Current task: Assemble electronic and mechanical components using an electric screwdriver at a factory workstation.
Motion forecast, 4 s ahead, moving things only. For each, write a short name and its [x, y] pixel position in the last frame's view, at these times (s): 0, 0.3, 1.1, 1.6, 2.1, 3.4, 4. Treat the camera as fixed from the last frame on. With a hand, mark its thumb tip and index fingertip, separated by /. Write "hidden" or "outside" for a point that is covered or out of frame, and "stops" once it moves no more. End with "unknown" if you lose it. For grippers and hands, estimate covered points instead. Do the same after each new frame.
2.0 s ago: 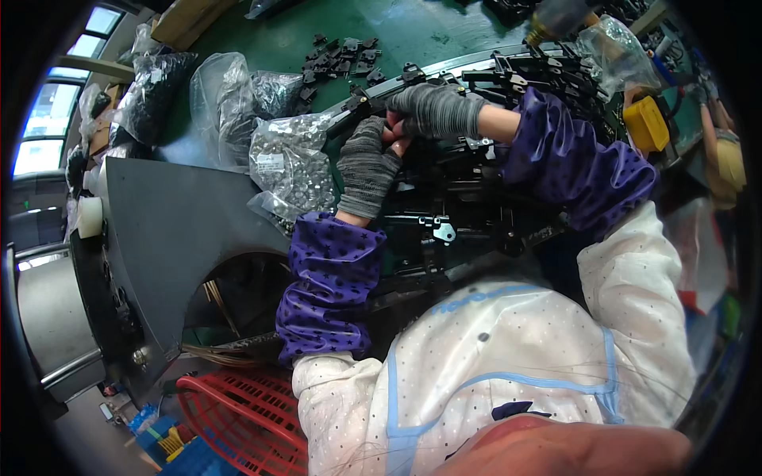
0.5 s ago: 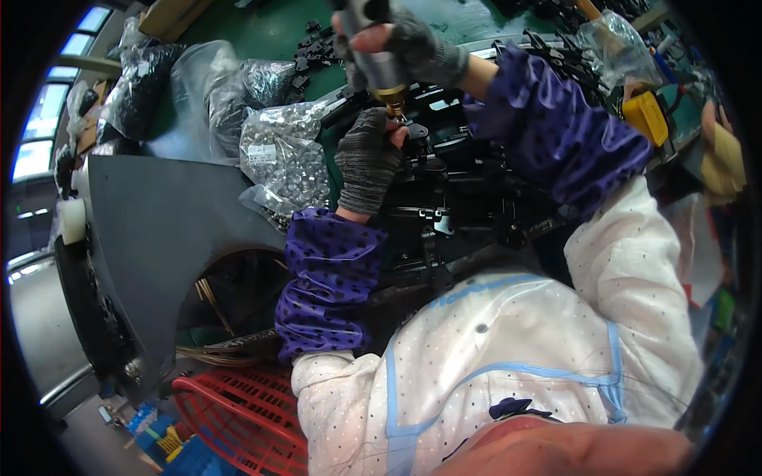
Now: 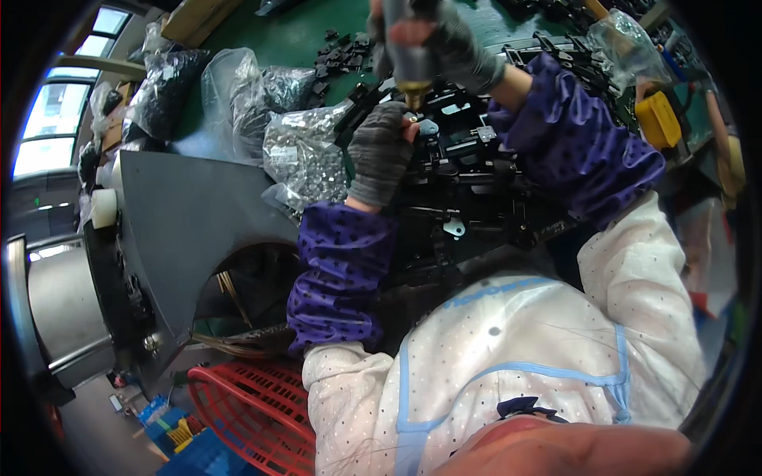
silver electric screwdriver: [408, 48] [446, 16] [577, 24] [577, 24] [577, 24] [473, 79] [478, 81]
small black plastic clip: hidden hidden [299, 87] [419, 164] [428, 165] stops
left hand: [414, 126]/[404, 122] [362, 93]/[350, 91] [304, 91]/[298, 84] [414, 172]/[410, 158] [419, 178]/[420, 164] [437, 176]/[426, 169] [435, 173]/[427, 166]
right hand: [394, 37]/[369, 18] outside [631, 143]/[633, 137] [645, 121]/[643, 113] [444, 152]/[441, 149] [450, 114]/[421, 67] [446, 116]/[427, 62]

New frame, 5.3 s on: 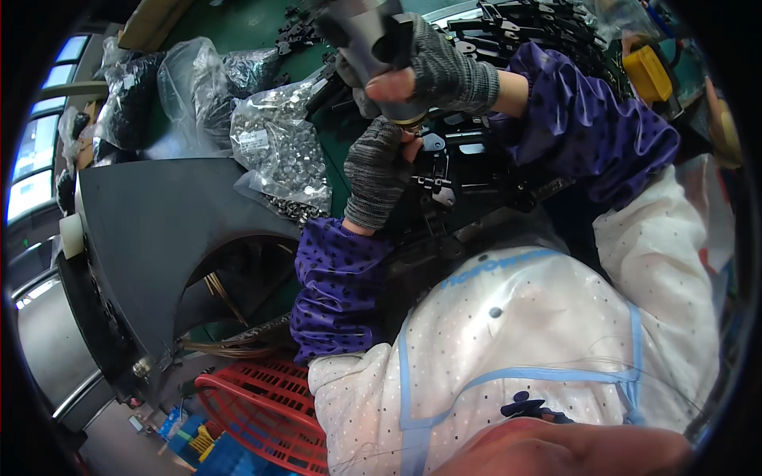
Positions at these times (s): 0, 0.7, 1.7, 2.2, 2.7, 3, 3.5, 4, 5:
silver electric screwdriver: [375, 48] [347, 48] [370, 42] [369, 45] [430, 63] [454, 84] [461, 92] [430, 77] [429, 63]
left hand: [418, 142]/[408, 135] [414, 142]/[404, 134] [383, 139]/[363, 120] [410, 145]/[400, 132] [424, 180]/[416, 168] [419, 188]/[415, 175] [413, 191]/[412, 177] [418, 178]/[422, 167] [440, 156]/[424, 142]
right hand: [364, 96]/[333, 38] [353, 110]/[332, 67] [358, 97]/[340, 39] [345, 95]/[336, 43] [387, 133]/[371, 82] [442, 140]/[421, 88] [446, 141]/[424, 96] [417, 106]/[403, 61] [415, 115]/[400, 68]

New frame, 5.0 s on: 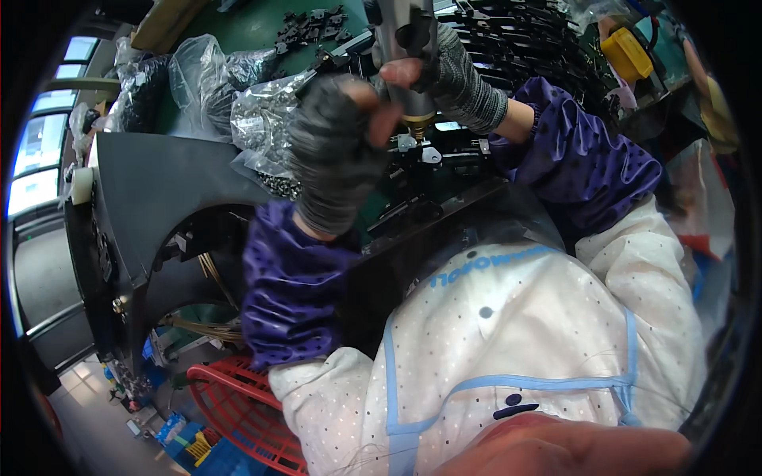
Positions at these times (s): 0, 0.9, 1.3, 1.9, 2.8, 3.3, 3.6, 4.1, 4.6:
silver electric screwdriver: [407, 48] [412, 60] [412, 43] outside outside outside outside outside outside
small black plastic clip: hidden hidden hidden hidden hidden [335, 94] [382, 104] [391, 108] [405, 107]
left hand: [409, 110]/[391, 95] [419, 155]/[409, 143] [416, 150]/[407, 138] [267, 78]/[267, 74] [264, 87]/[263, 82] [341, 101]/[329, 95] [382, 114]/[370, 105] [390, 122]/[385, 107] [400, 107]/[386, 109]
right hand: [385, 77]/[377, 47] [389, 77]/[389, 47] [382, 85]/[372, 41] outside [609, 89]/[607, 81] [610, 69]/[606, 61] [428, 82]/[428, 83] [395, 98]/[394, 99] [422, 57]/[422, 31]

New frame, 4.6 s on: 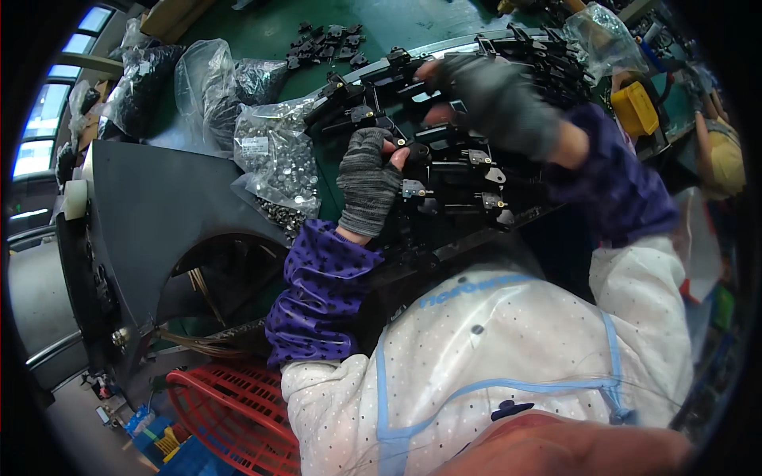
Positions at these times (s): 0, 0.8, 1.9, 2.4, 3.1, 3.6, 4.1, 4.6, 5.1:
silver electric screwdriver: [509, 32] [416, 63] [354, 74] [363, 77] [368, 78] [363, 78] [402, 47] [515, 38] [530, 41]
small black plastic clip: [411, 150] [414, 152] [414, 155] hidden hidden hidden [398, 163] [405, 159] [405, 157]
left hand: [406, 149]/[391, 150] [408, 150]/[394, 148] [403, 154]/[393, 151] [410, 153]/[398, 148] [408, 157]/[398, 147] [408, 157]/[397, 151] [403, 158]/[396, 150] [393, 163]/[385, 156] [387, 160]/[377, 155]
right hand: [438, 104]/[442, 76] [380, 85]/[370, 32] [339, 117]/[324, 87] [351, 134]/[345, 128] [353, 124]/[344, 104] [352, 123]/[340, 91] outside outside [542, 6]/outside

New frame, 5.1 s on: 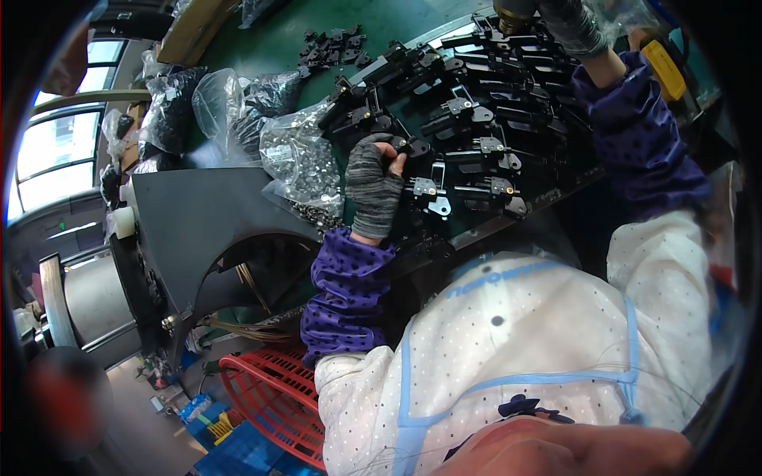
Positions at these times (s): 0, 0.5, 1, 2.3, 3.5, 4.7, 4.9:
silver electric screwdriver: [516, 12] outside outside hidden [442, 131] [468, 125] [466, 131]
left hand: [400, 153]/[389, 150] [313, 69]/[308, 68] [322, 80]/[316, 76] [430, 242]/[427, 240] [425, 229]/[412, 216] [430, 231]/[417, 222] [427, 230]/[413, 224]
right hand: outside [636, 71]/[638, 43] [636, 99]/[638, 94] [440, 240]/[438, 235] [400, 236]/[353, 180] [425, 215]/[382, 157] [417, 236]/[376, 175]

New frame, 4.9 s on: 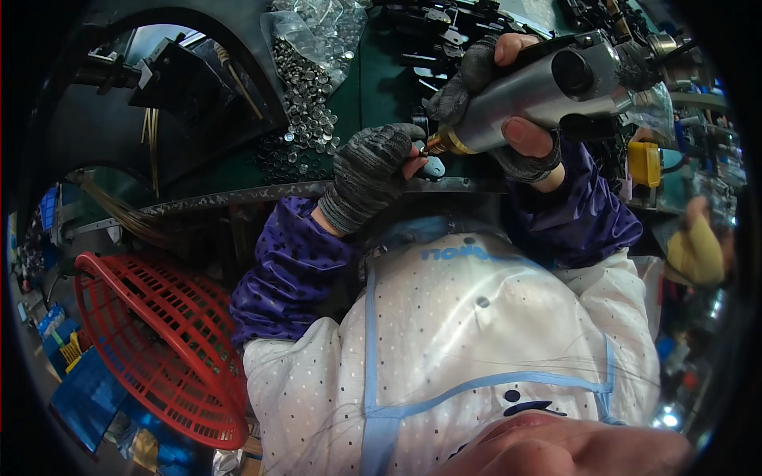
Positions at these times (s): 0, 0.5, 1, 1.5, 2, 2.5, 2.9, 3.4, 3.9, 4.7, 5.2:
silver electric screwdriver: [536, 93] [492, 75] [507, 58] [662, 58] [662, 58] [662, 58] [662, 58] [662, 58] [662, 58] [662, 58] hidden
bunch of black metal latch assemblies: [398, 21] [398, 21] [398, 21] [398, 21] [396, 7] outside hidden hidden hidden hidden hidden
bunch of black metal latch assemblies: [430, 165] [427, 168] [427, 160] [443, 110] [433, 120] outside hidden hidden hidden hidden hidden
black metal latch assemblies with silver tabs: hidden hidden hidden hidden hidden [465, 46] [465, 46] [445, 23] [529, 21] hidden hidden
bunch of black metal latch assemblies: hidden hidden hidden hidden [485, 12] [485, 12] [485, 12] outside hidden hidden hidden
bunch of black metal latch assemblies: hidden hidden hidden hidden hidden [520, 50] [520, 50] hidden hidden outside hidden
black metal latch assemblies with silver tabs: hidden hidden hidden hidden hidden [521, 116] [521, 116] [521, 116] [521, 116] [492, 131] outside
left hand: [423, 158]/[418, 142] [422, 161]/[414, 149] [418, 158]/[410, 146] [428, 165]/[470, 104] [429, 151]/[446, 99] outside outside [451, 48]/[443, 22] [523, 43]/[513, 24] [480, 190]/[520, 156] outside
right hand: [513, 132]/[493, 54] [431, 133]/[427, 63] [532, 63]/[491, 21] [500, 39]/outside [402, 57]/[378, 10] outside [506, 7]/outside [482, 44]/outside [494, 28]/outside outside [562, 45]/[562, 29]

